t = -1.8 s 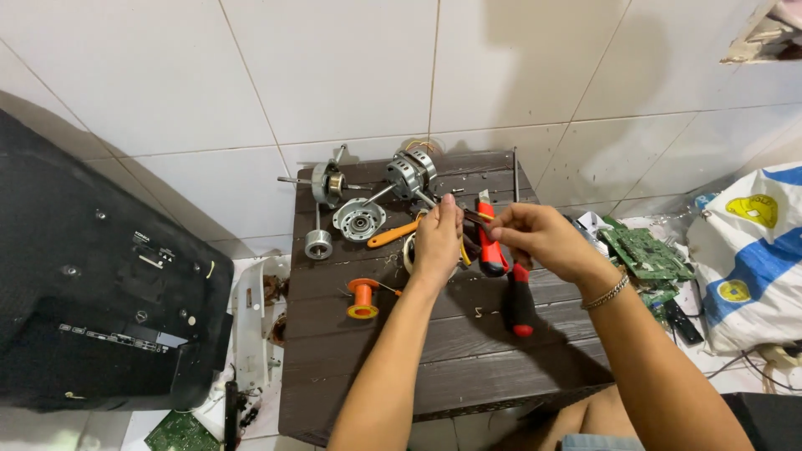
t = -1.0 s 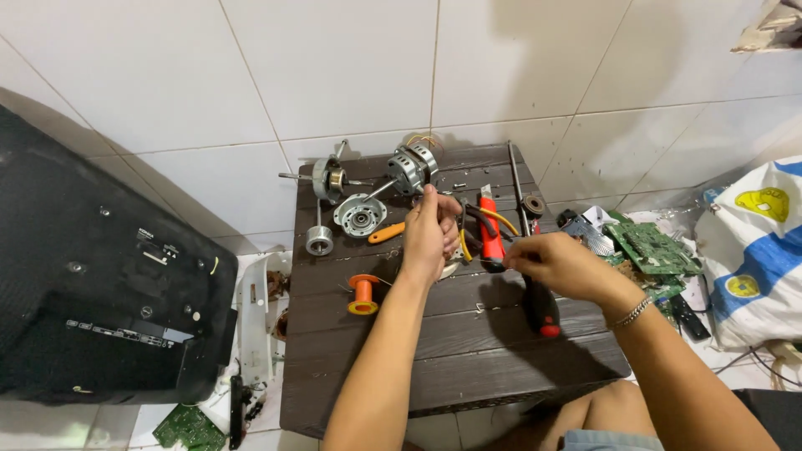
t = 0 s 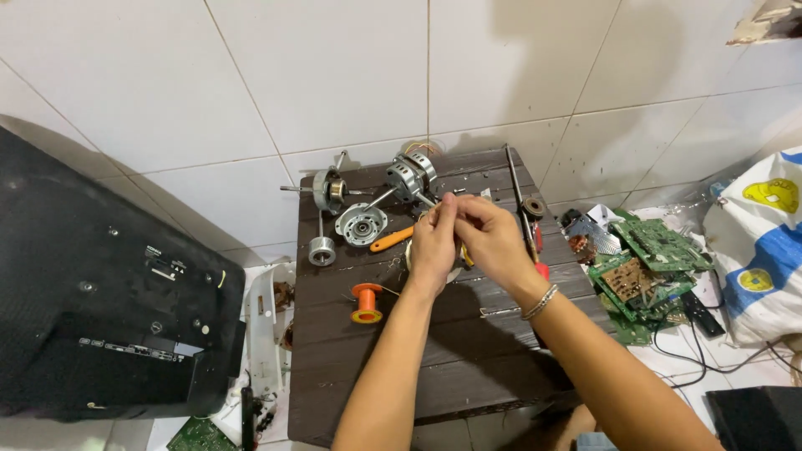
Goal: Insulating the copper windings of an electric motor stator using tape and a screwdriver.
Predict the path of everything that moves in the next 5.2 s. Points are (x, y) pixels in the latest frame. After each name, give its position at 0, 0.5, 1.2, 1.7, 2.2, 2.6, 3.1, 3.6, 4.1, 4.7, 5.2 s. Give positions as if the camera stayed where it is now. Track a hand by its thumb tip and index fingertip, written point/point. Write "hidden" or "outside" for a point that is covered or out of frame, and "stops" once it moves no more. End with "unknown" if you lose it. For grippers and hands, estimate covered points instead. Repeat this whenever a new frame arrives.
thin copper wire: (455, 215) (451, 256) (488, 243) (454, 219) (442, 273) (459, 228) (461, 218) (437, 255) (459, 225) (464, 210) (437, 245)
left hand: (452, 198)/(469, 204) (419, 192)/(446, 221) (472, 210)/(478, 254) (450, 202)/(463, 206) (410, 195)/(431, 221) (453, 209)/(467, 238) (434, 196)/(447, 233) (410, 193)/(431, 222) (434, 198)/(468, 202) (426, 193)/(437, 225) (406, 193)/(429, 220)
right hand: (451, 222)/(443, 212) (498, 302)/(488, 305) (503, 266)/(499, 255) (447, 218)/(440, 209) (478, 331)/(465, 327) (464, 244)/(474, 220) (486, 224)/(481, 218) (468, 315)/(457, 308) (483, 238)/(490, 238) (498, 218)/(494, 213) (463, 290)/(450, 281)

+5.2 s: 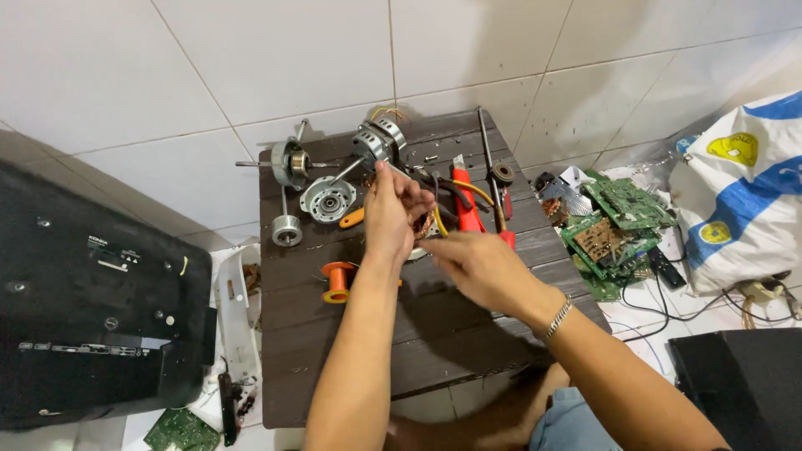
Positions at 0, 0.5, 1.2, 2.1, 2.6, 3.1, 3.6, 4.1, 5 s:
thin copper wire: (411, 215) (426, 192) (421, 190) (428, 188) (433, 189) (405, 198) (435, 195) (432, 183) (422, 227)
left hand: (375, 162)/(401, 189) (422, 172)/(436, 213) (412, 167)/(437, 173) (424, 173)/(442, 193) (392, 168)/(413, 196) (372, 168)/(413, 179) (431, 175)/(445, 214) (388, 166)/(400, 208) (364, 170)/(386, 200)
right hand: (441, 261)/(427, 253) (428, 212)/(440, 202) (427, 206)/(414, 200) (434, 203)/(445, 191) (470, 200)/(464, 197) (432, 228)/(414, 210) (439, 217)/(449, 205) (469, 190)/(465, 186) (457, 259)/(449, 258)

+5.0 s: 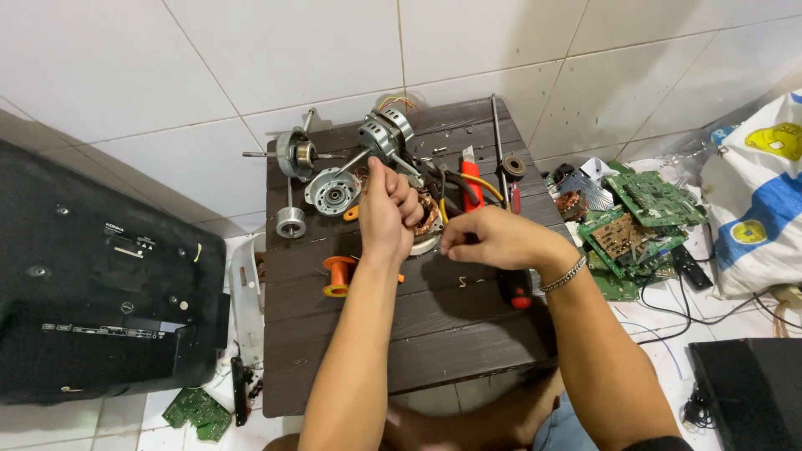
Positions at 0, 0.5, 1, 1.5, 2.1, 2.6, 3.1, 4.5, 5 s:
thin copper wire: (422, 219) (441, 190) (437, 171) (417, 197) (407, 194) (402, 189) (423, 175) (406, 185) (408, 185)
left hand: (365, 157)/(386, 190) (430, 169)/(445, 200) (403, 157)/(407, 202) (383, 162)/(410, 198) (380, 160)/(394, 193) (380, 159)/(392, 190) (429, 199)/(416, 192) (397, 168)/(396, 193) (400, 168)/(399, 192)
right hand: (457, 253)/(449, 252) (451, 199)/(455, 191) (468, 178)/(460, 176) (443, 211)/(437, 207) (430, 202)/(428, 196) (415, 196)/(419, 187) (435, 175)/(438, 169) (420, 201)/(420, 193) (421, 207)/(421, 197)

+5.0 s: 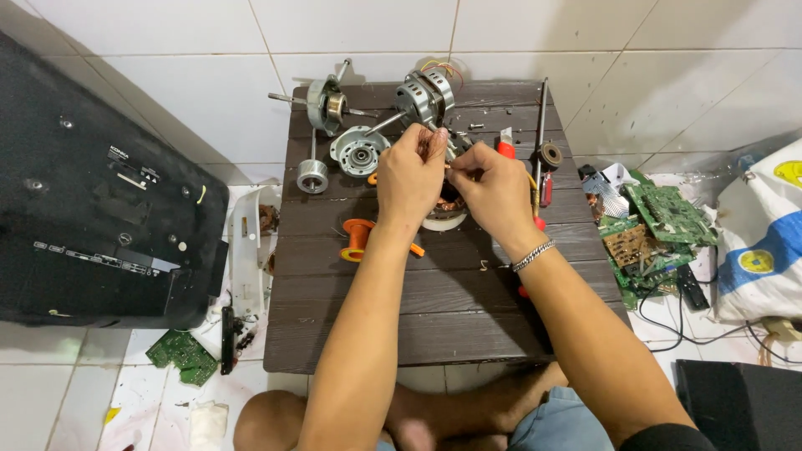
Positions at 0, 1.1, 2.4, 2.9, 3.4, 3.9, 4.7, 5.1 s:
thin copper wire: (446, 153) (445, 155) (445, 161) (432, 189) (429, 199) (425, 196) (422, 190) (429, 189)
left hand: (444, 132)/(437, 158) (442, 131)/(436, 158) (459, 149)/(432, 132) (445, 267)/(431, 275) (432, 226)/(424, 223) (424, 213)/(423, 217) (427, 200)/(425, 201) (430, 199)/(430, 194)
right hand: (452, 179)/(454, 169) (454, 180)/(455, 169) (448, 191)/(452, 175) (448, 194)/(443, 181) (446, 191)/(440, 181) (442, 195)/(437, 183) (439, 201)/(427, 192) (438, 195)/(430, 188)

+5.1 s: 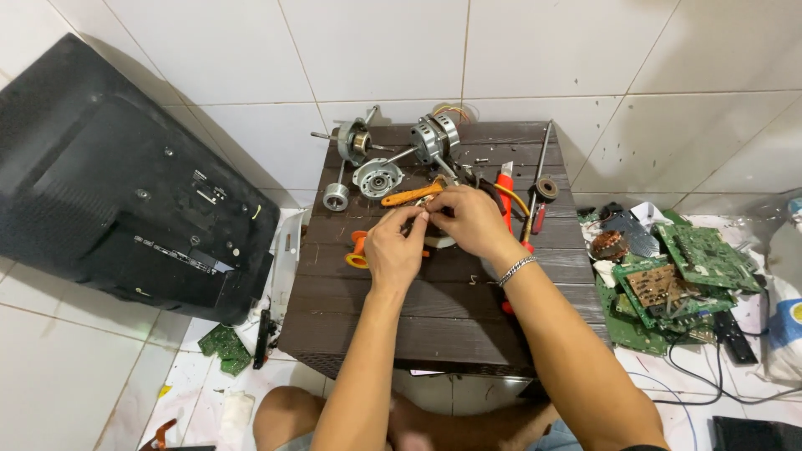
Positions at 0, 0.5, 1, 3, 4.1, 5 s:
thin copper wire: (426, 212) (424, 207) (418, 199) (512, 135) (487, 121) (446, 176)
left hand: (423, 219)/(424, 215) (423, 216)/(423, 214) (396, 181)/(378, 159) (463, 194)/(458, 208) (444, 182)/(446, 204) (434, 243)/(435, 217)

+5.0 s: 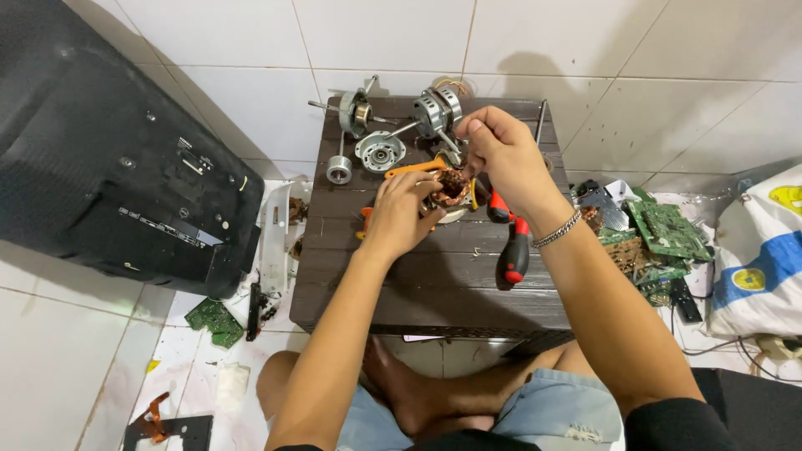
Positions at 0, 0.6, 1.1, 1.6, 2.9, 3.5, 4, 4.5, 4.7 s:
thin copper wire: (459, 144) (453, 112) (479, 88) (511, 58) (442, 130) (476, 122) (489, 141) (499, 155) (506, 137)
left hand: (435, 213)/(437, 187) (442, 218)/(440, 176) (429, 219)/(435, 172) (509, 53)/(500, 106) (455, 217)/(440, 166) (450, 222)/(440, 169) (475, 201)/(479, 187) (491, 166)/(481, 195) (490, 153)/(474, 178)
right hand: (473, 124)/(457, 132) (463, 92)/(451, 102) unknown

